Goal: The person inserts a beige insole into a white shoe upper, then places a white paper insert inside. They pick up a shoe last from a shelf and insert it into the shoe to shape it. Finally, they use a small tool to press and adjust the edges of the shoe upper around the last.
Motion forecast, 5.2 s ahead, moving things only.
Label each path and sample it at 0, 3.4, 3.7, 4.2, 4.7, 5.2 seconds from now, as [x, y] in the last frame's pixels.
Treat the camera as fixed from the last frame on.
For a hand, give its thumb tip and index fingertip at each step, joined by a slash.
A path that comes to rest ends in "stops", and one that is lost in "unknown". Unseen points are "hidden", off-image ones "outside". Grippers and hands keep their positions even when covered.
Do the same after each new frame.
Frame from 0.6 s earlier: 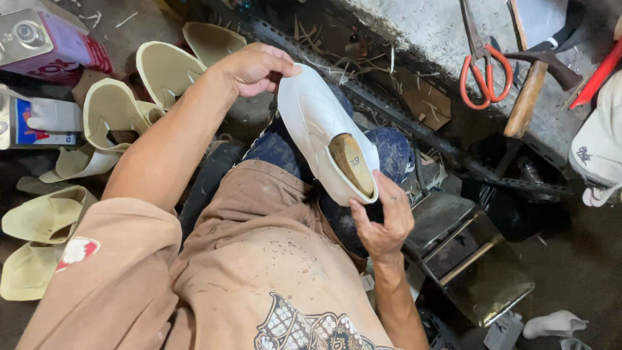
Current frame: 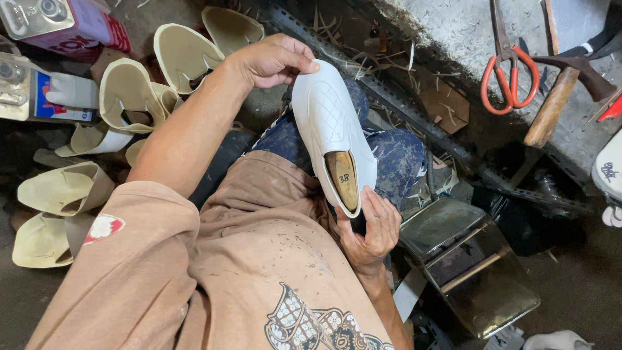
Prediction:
white quilted shoe upper: [330, 131] [462, 244] [481, 253] [456, 184] [352, 131] [350, 129]
wooden shoe last with beige insole: hidden outside [308, 127] [338, 118] [390, 158] [385, 156]
right hand: [341, 212]/[364, 199] [508, 279]/[513, 264] [541, 305]/[554, 286] [541, 269]/[550, 245] [400, 190]/[425, 160] [394, 177]/[410, 157]

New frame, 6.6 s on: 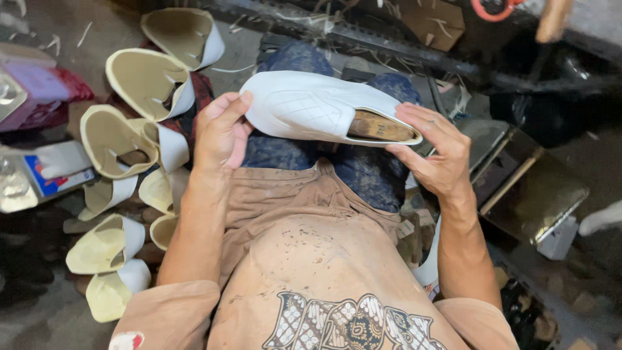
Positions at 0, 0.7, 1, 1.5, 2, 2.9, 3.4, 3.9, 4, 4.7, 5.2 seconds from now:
white quilted shoe upper: [326, 109] [320, 112] [324, 107] [325, 107] [328, 107] [296, 104] [329, 112] [335, 107] [340, 106] [370, 111] [435, 150]
wooden shoe last with beige insole: [377, 126] [372, 129] [375, 125] [379, 127] [379, 128] [336, 136] [378, 124] [389, 120] [395, 119] [427, 120] [415, 173]
left hand: [250, 100]/[252, 105] [243, 101]/[246, 107] [246, 100]/[249, 106] [250, 97]/[252, 103] [253, 95]/[256, 101] [244, 64]/[243, 65] [250, 107]/[253, 112] [260, 103]/[261, 110] [265, 103]/[265, 109] [290, 121]/[289, 127] [378, 230]/[348, 166]
right hand: [387, 149]/[399, 123] [417, 135]/[405, 124] [399, 156]/[408, 117] [391, 148]/[403, 124] [392, 150]/[406, 125] [347, 173]/[362, 149] [421, 134]/[422, 109] [429, 124]/[421, 114] [433, 123]/[425, 113] [301, 139]/[301, 111] [393, 190]/[421, 154]

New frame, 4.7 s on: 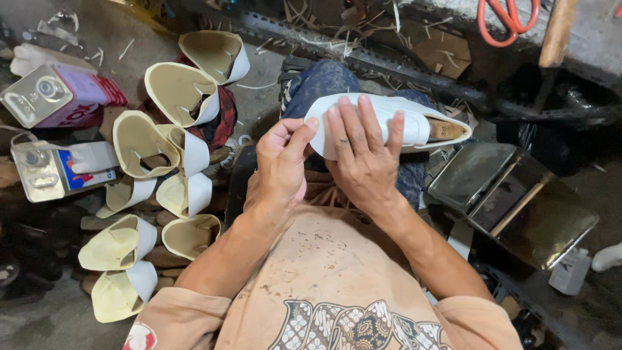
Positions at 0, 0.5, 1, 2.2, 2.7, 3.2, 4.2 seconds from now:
white quilted shoe upper: [389, 122] [446, 149] [436, 139] [284, 115] [378, 125] [380, 117] [386, 144]
wooden shoe last with beige insole: [442, 130] [431, 168] [422, 184] [280, 156] [358, 158] [352, 152] [363, 145]
left hand: [318, 125]/[316, 132] [403, 211]/[380, 152] [444, 195]/[451, 177] [258, 156]/[260, 95] [355, 159]/[357, 129] [345, 152]/[349, 122] [213, 112]/[220, 116]
right hand: [328, 140]/[332, 113] [416, 178]/[443, 145] [432, 173]/[441, 137] [368, 202]/[377, 153] [446, 162]/[440, 160] [416, 159]/[423, 135] [413, 148]/[424, 131]

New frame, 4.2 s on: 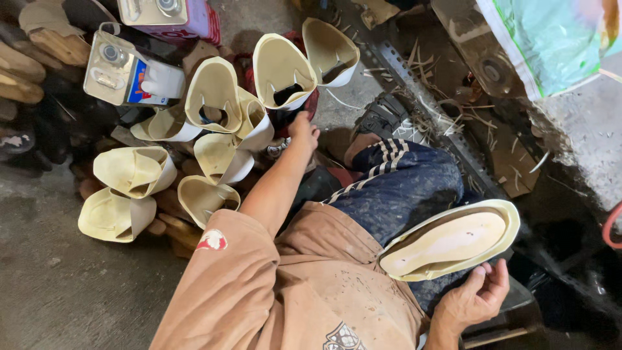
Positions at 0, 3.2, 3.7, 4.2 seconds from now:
left hand: [308, 113]/[308, 117] [270, 118]/[268, 121] [268, 102]/[267, 109] [289, 138]/[279, 141]

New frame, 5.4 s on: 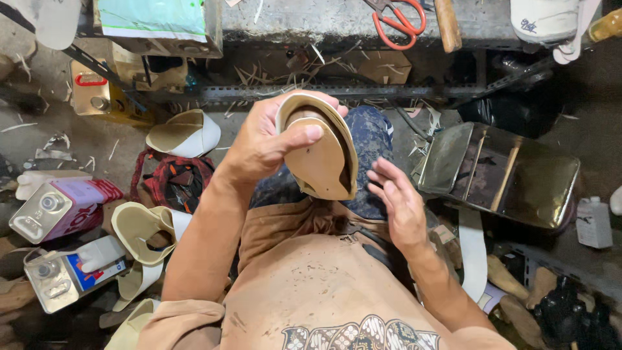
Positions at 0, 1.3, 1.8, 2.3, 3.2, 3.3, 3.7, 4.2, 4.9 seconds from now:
white quilted shoe upper: [326, 131] [321, 148] [319, 149] [299, 156] [314, 152] [315, 151] [320, 148] [332, 150] [380, 141]
wooden shoe last with beige insole: [317, 154] [367, 152] [364, 153] [344, 162] [360, 158] [362, 156] [370, 153] [395, 147] [373, 176]
left hand: [324, 139]/[335, 111] [264, 152]/[261, 148] [256, 150]/[257, 153] [245, 153]/[246, 158] [253, 151]/[254, 155] [253, 151]/[255, 155] [256, 149]/[258, 154] [274, 165]/[273, 171] [389, 182]/[377, 120]
right hand: [388, 190]/[377, 169] [370, 167]/[374, 147] [368, 165]/[371, 146] [379, 166]/[386, 140] [374, 166]/[378, 147] [373, 165]/[378, 146] [375, 165]/[378, 146] [326, 185]/[328, 160] [374, 160]/[374, 123]

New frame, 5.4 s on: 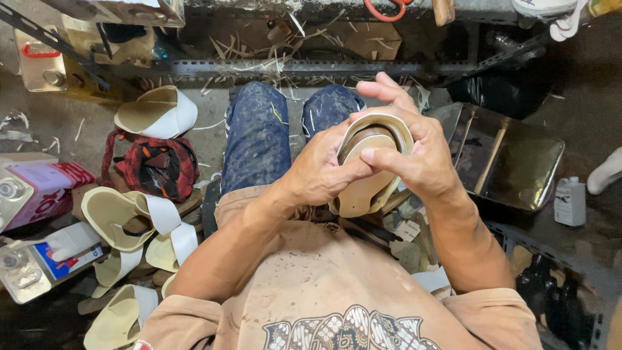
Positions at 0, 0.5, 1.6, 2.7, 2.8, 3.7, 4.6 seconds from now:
white quilted shoe upper: [377, 131] [270, 107] [214, 89] [279, 156] [280, 157] [276, 133] [255, 100]
wooden shoe last with beige insole: [367, 170] [264, 144] [221, 119] [241, 126] [242, 125] [273, 173] [245, 135]
dark metal pincers: [374, 230] [374, 230] [378, 209] [372, 221] [373, 222] [352, 185] [308, 146]
left hand: [383, 165]/[388, 130] [212, 138]/[207, 73] [223, 109]/[209, 76] [291, 208]/[325, 161] [292, 213]/[327, 163] [302, 161]/[299, 119] [272, 132]/[256, 76]
right hand: [364, 162]/[356, 120] [345, 182]/[354, 120] [390, 214]/[374, 206] [383, 260]/[365, 237] [385, 260]/[366, 250] [363, 229]/[376, 257] [315, 177]/[309, 162]

